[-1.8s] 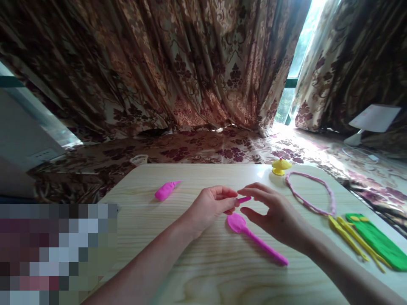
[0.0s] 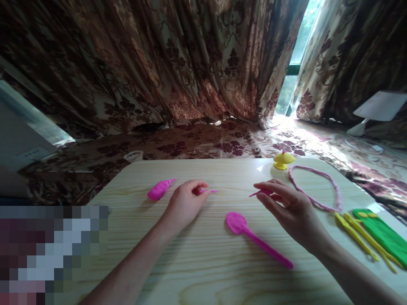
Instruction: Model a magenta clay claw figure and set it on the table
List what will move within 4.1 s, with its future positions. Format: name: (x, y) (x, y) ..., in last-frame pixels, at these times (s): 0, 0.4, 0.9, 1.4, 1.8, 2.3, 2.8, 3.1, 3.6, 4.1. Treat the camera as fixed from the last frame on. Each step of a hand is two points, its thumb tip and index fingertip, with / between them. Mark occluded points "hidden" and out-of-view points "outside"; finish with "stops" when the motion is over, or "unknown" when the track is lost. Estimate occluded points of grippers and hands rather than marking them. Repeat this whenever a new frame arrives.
small magenta clay strip: (258, 193) (253, 203) (244, 210) (236, 202) (237, 202) (238, 210) (242, 203) (242, 204) (243, 206) (245, 207)
left hand: (212, 191)/(210, 190) (222, 198)/(226, 195) (242, 214)/(246, 215) (238, 207)/(240, 212) (237, 206)/(239, 210) (240, 211)/(242, 211) (236, 206)/(241, 210) (236, 202)/(242, 212) (235, 201)/(240, 214) (241, 206)/(246, 210)
right hand: (262, 197)/(256, 188) (253, 208)/(251, 207) (251, 215)/(244, 211) (252, 211)/(241, 188) (255, 212)/(237, 192) (250, 215)/(239, 205) (256, 209)/(246, 201) (255, 210)/(245, 203) stops

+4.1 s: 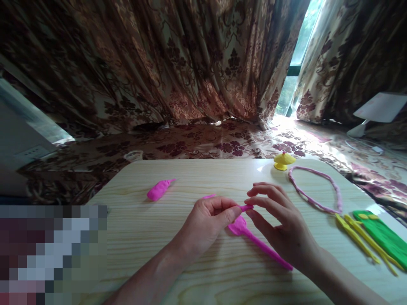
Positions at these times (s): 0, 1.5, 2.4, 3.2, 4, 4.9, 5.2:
small magenta clay strip: (245, 208) hidden (242, 192) (243, 193) (243, 193) (241, 198) (241, 203)
left hand: (242, 207)/(246, 211) (206, 176)/(241, 176) (222, 180)/(247, 183) (235, 191)/(236, 186) (238, 192)/(238, 186) (208, 198)/(204, 197) (211, 198)/(210, 200)
right hand: (253, 213)/(246, 205) (215, 245)/(217, 189) (252, 193)/(248, 191) (248, 200)/(244, 191) (247, 200)/(242, 191) (249, 199)/(246, 200) (248, 201)/(243, 194)

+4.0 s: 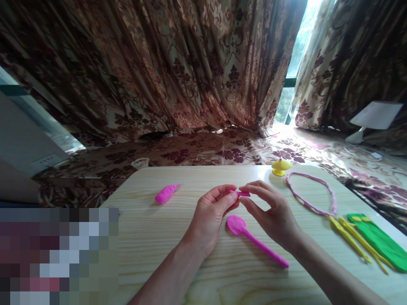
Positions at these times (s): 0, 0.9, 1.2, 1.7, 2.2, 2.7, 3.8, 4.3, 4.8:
small magenta clay strip: (241, 194) (241, 201) (241, 205) hidden hidden hidden hidden hidden hidden
small tapered magenta clay piece: hidden (209, 202) (210, 198) (233, 202) (234, 204) (234, 202) (236, 203) (234, 202) (233, 201)
left hand: (236, 193)/(236, 188) (210, 201)/(207, 200) (214, 201)/(213, 202) (230, 205)/(236, 200) (232, 202)/(242, 203) (230, 200)/(235, 202) (234, 200)/(239, 200) (233, 199)/(240, 198) (236, 203)/(243, 196)
right hand: (245, 200)/(240, 193) (248, 201)/(245, 203) (247, 203)/(242, 197) (242, 205)/(238, 202) (239, 208)/(229, 199) (241, 208)/(229, 200) (241, 208)/(232, 197) (241, 209)/(234, 204) (240, 204)/(237, 204)

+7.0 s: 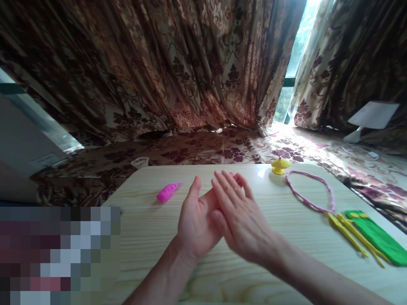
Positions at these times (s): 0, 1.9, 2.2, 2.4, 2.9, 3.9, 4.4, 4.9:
small tapered magenta clay piece: hidden hidden hidden (238, 200) (245, 202) stops
left hand: (209, 181)/(234, 174) (203, 181)/(230, 174) (213, 183)/(234, 176) (231, 194)/(246, 190) (238, 200)/(244, 197) (238, 200)/(245, 212) (241, 201)/(248, 209) (239, 199)/(245, 213)
right hand: (211, 212)/(208, 180) (212, 207)/(212, 177) (188, 215)/(188, 180) (231, 178)/(228, 160) (247, 207)/(241, 196) (249, 210)/(241, 201) stops

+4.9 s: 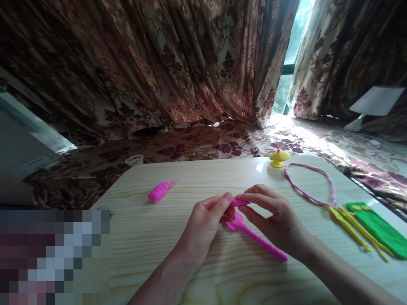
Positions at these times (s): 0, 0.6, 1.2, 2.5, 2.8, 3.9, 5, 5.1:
small magenta clay strip: hidden hidden (241, 201) (232, 194) (229, 196) (230, 196) (235, 188) (235, 188)
small tapered magenta clay piece: (239, 202) (240, 200) (230, 200) (224, 199) stops
left hand: (233, 199)/(239, 213) (239, 205)/(242, 197) (230, 202)/(233, 199) (222, 199)/(229, 198) (222, 198)/(228, 195) (224, 199)/(230, 200) (220, 182)/(225, 181) (225, 184)/(230, 186)
right hand: (245, 209)/(235, 202) (247, 207)/(240, 191) (253, 197)/(245, 190) (236, 197)/(237, 200) (241, 199)/(235, 197) (242, 202)/(235, 203) (246, 194)/(241, 194) (248, 196)/(242, 195)

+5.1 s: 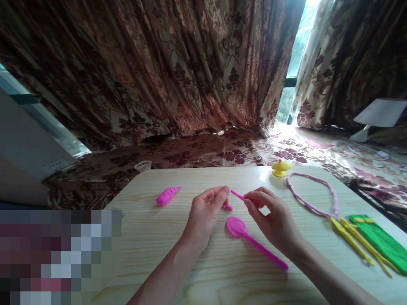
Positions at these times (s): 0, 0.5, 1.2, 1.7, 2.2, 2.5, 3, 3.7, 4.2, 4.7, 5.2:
small magenta clay strip: (238, 195) (246, 207) (259, 212) (270, 216) (263, 221) (259, 223) (246, 205) (243, 201) (244, 202) (243, 202) (241, 200)
left hand: (228, 191)/(233, 192) (242, 203)/(244, 202) (243, 200)/(274, 197) (241, 201)/(279, 203) (247, 204)/(277, 205) (262, 218)/(265, 215) (237, 201)/(240, 202) (233, 197)/(238, 200) (235, 198)/(237, 198) (234, 199)/(236, 198) (230, 196)/(234, 201)
right hand: (250, 202)/(244, 202) (257, 192)/(247, 175) (265, 183)/(261, 167) (266, 183)/(262, 167) (263, 184)/(259, 168) (263, 181)/(258, 169) (247, 209)/(246, 209) (252, 206)/(247, 199) (250, 208)/(246, 202) stops

